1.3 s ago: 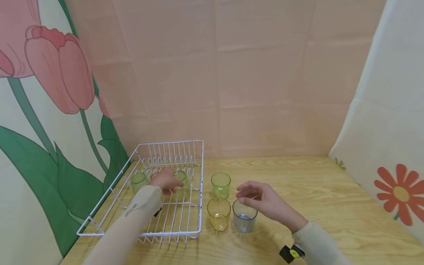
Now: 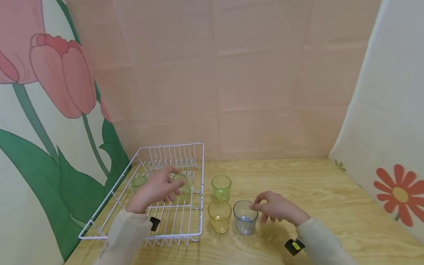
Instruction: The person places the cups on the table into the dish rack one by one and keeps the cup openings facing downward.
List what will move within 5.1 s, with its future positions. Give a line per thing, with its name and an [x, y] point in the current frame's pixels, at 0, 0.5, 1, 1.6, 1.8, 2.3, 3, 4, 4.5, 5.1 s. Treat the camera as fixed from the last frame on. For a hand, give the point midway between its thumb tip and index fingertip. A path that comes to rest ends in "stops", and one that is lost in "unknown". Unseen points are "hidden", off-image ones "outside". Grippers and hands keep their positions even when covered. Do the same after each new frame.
blue-gray transparent cup: [245, 218] [245, 217] [246, 214] [244, 202] [242, 197] [238, 192] [234, 192] [236, 197] [231, 197] [231, 197]
left hand: [195, 176] [200, 180] [203, 185] [213, 189] [218, 190] [228, 191] [235, 190] [237, 190] [235, 186] [236, 186]
right hand: [262, 207] [262, 210] [263, 207] [262, 196] [261, 192] [256, 188] [251, 188] [253, 184] [250, 187] [249, 190]

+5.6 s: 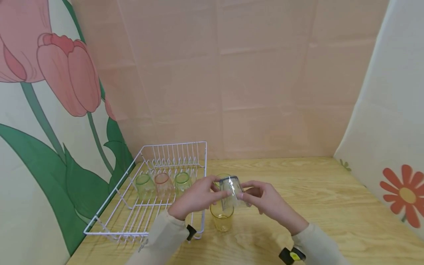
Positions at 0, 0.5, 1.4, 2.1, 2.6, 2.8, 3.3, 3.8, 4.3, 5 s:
blue-gray transparent cup: [232, 193] [231, 192] [232, 194] [233, 197] [231, 197] [231, 195] [231, 198] [216, 188] [177, 183] [146, 197]
left hand: [239, 187] [240, 192] [240, 189] [241, 192] [243, 193] [242, 192] [244, 193] [226, 183] [186, 179] [153, 195]
right hand: [249, 190] [249, 189] [248, 191] [246, 192] [245, 195] [244, 197] [244, 199] [247, 194] [250, 191] [255, 191]

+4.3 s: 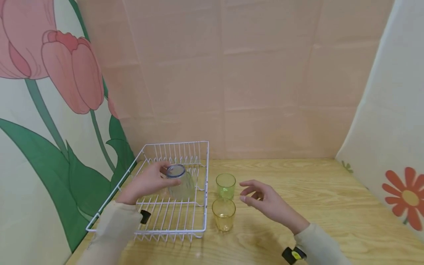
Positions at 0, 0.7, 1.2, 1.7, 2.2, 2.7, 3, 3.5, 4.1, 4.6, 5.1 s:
blue-gray transparent cup: [179, 182] [148, 195] [142, 200] stops
yellow transparent cup: [224, 216] [224, 216] [224, 216] [224, 216] [224, 216] [224, 216] [224, 216] [224, 216] [224, 216] [224, 215] [232, 201]
left hand: [188, 178] [154, 193] [148, 197] [148, 200] [147, 198] [147, 199] [147, 198] [153, 177] [186, 180] [196, 178] [205, 182]
right hand: [251, 191] [256, 191] [256, 193] [254, 196] [251, 200] [248, 202] [247, 203] [246, 199] [242, 203] [241, 207] [249, 198]

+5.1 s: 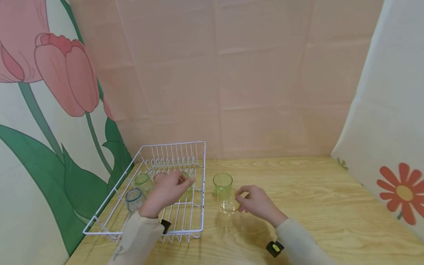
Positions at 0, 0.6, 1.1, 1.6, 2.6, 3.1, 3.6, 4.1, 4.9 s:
yellow transparent cup: [229, 200] [228, 192] [226, 192] [225, 195] [225, 197] [225, 194] stops
left hand: [202, 183] [217, 186] [221, 189] [224, 190] [227, 191] [230, 190] [231, 187] stops
right hand: [246, 197] [246, 187] [242, 188] [242, 187] [244, 189] [244, 189] [243, 189] [241, 193] [240, 195]

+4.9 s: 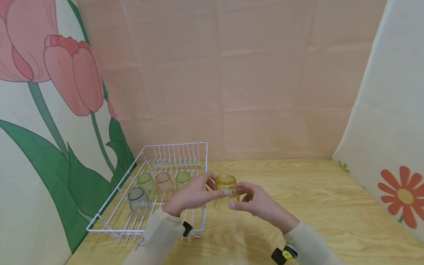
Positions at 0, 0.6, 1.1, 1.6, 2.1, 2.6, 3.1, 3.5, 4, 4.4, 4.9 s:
yellow transparent cup: [226, 193] [226, 194] [227, 199] [228, 198] [227, 197] [226, 198] [211, 189] [190, 186] [166, 189] [163, 193] [161, 198]
left hand: [234, 188] [235, 190] [238, 194] [239, 193] [239, 192] [237, 193] [220, 182] [198, 180] [176, 189] [172, 193] [169, 199]

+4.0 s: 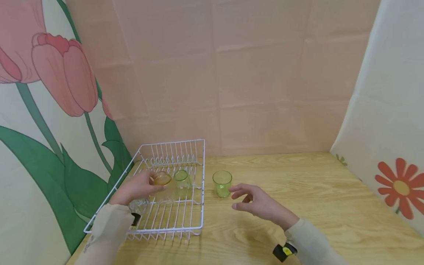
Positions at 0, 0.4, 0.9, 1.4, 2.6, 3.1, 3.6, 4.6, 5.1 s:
yellow transparent cup: [164, 188] [161, 192] [159, 197] [159, 198] hidden hidden hidden [158, 195] [158, 195]
left hand: [174, 188] [170, 191] [167, 198] [166, 199] [184, 186] [198, 189] [200, 189] [221, 185] [221, 184]
right hand: [241, 198] [241, 198] [241, 198] [242, 199] [244, 183] [242, 177] [243, 180] [246, 181] [241, 184]

